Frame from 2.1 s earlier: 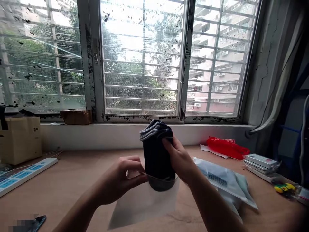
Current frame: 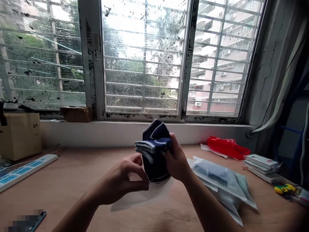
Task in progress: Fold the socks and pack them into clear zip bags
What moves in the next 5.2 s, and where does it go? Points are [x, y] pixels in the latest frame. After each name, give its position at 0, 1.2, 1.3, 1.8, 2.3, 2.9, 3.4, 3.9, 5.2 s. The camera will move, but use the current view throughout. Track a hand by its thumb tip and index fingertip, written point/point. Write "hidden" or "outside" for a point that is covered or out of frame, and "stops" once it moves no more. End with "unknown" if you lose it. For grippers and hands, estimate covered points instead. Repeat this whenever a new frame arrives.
navy socks with white trim: [154, 151] [157, 174] [156, 173] [153, 171] [149, 171] [141, 182] [142, 190] [142, 187] [129, 169]
frosted zip bag: [144, 193] [141, 190] [140, 187] [141, 179] [139, 181] [140, 184] [143, 190] [145, 188] [133, 163]
left hand: [150, 189]/[148, 189] [144, 167]/[142, 159] [142, 162]/[137, 157] [139, 154]/[140, 156] [140, 156]/[140, 156] [143, 161]/[145, 163] [145, 159]/[146, 163] [143, 156]/[141, 161] [116, 141]/[115, 143]
right hand: [160, 147]/[160, 144] [155, 168]/[150, 162] [155, 165]/[151, 159] [152, 169]/[149, 159] [144, 170]/[147, 168] [138, 179]/[146, 179] [132, 177]/[138, 181] [139, 187]/[143, 184] [157, 167]/[156, 163]

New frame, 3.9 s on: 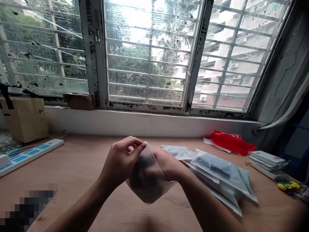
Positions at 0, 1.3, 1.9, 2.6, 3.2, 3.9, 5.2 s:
navy socks with white trim: [144, 174] [132, 157] [150, 145] [161, 159] stops
frosted zip bag: [147, 175] [136, 152] [150, 144] [161, 160] stops
left hand: [146, 145]/[145, 150] [118, 128]/[118, 130] [140, 149]/[142, 137] [132, 178]/[133, 171] [131, 185]/[133, 176] [130, 187]/[133, 178] [129, 185]/[132, 178]
right hand: [142, 174]/[145, 171] [160, 156]/[159, 153] unknown

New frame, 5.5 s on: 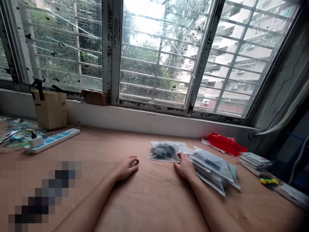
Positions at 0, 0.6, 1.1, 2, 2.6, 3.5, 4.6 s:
navy socks with white trim: [163, 151] [157, 153] [151, 157] [149, 159] [149, 159] [152, 157] [152, 161]
frosted zip bag: [164, 151] [156, 154] [151, 156] [148, 158] [148, 157] [152, 157] [152, 157]
left hand: [138, 168]/[139, 164] [137, 166]/[138, 163] [151, 168]/[153, 168] [149, 168]/[152, 171] [150, 170]/[153, 170] [134, 159]/[135, 159] [143, 164]/[145, 164]
right hand: [176, 162]/[177, 156] [168, 166]/[162, 161] [155, 168]/[153, 168] [155, 169]/[153, 171] [153, 171]/[152, 173] [169, 161]/[168, 162] [160, 168]/[155, 158]

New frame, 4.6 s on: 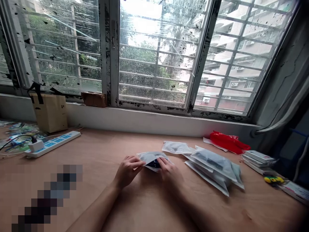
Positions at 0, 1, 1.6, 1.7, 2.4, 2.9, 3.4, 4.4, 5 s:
navy socks with white trim: [154, 162] hidden [174, 169] [174, 169] [176, 188] [163, 178] [162, 165] [157, 151] [157, 151]
frosted zip bag: [153, 159] [158, 159] [138, 148] stops
frosted zip bag: [176, 148] [176, 148] [176, 148] [176, 148] [176, 148] [176, 148] [176, 148] [177, 139] [162, 153]
grey socks with blue cuffs: hidden hidden hidden hidden hidden hidden hidden [176, 140] [161, 154]
left hand: [144, 165]/[146, 165] [136, 160]/[138, 158] [119, 157]/[118, 148] [123, 157]/[123, 148] [148, 167]/[150, 153] [147, 167]/[149, 165] [150, 171]/[154, 161] [166, 172]/[164, 159] unknown

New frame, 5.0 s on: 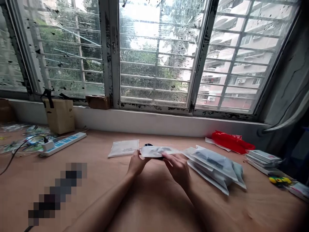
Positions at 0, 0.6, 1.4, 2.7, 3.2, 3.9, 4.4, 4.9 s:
frosted zip bag: [159, 152] [149, 159] [144, 162] [155, 160] [159, 161] [150, 160] [128, 149] [118, 149]
grey socks with blue cuffs: [159, 153] [150, 160] hidden [153, 161] [157, 167] [174, 152] [179, 154] [169, 164]
right hand: [166, 161]/[160, 155] [163, 162]/[161, 163] [160, 166]/[157, 167] [157, 165]/[155, 162] [161, 170]/[159, 168] [180, 149]/[176, 148] [186, 149]/[184, 146] [172, 153]/[169, 153]

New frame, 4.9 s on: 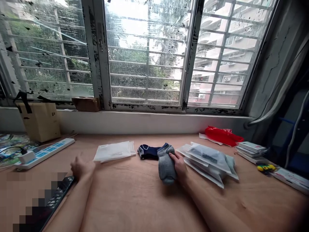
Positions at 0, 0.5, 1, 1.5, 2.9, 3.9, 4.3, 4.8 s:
grey socks with blue cuffs: [167, 164] [161, 188] [154, 149] stops
frosted zip bag with blue socks: hidden hidden hidden hidden [204, 147] [131, 168] [152, 170] [155, 167]
left hand: [95, 155]/[88, 146] [153, 182]/[155, 169] [147, 144]/[142, 142] [148, 156]/[151, 149] [136, 164]/[137, 160] [156, 174]/[160, 168] [139, 167]/[142, 166] [135, 163]/[137, 164]
right hand: [169, 153]/[166, 153] [155, 176]/[154, 173] [163, 146]/[164, 142] [158, 158]/[159, 147] [208, 145]/[209, 144] [157, 169]/[156, 175] [164, 165]/[164, 170] [167, 164]/[166, 163]

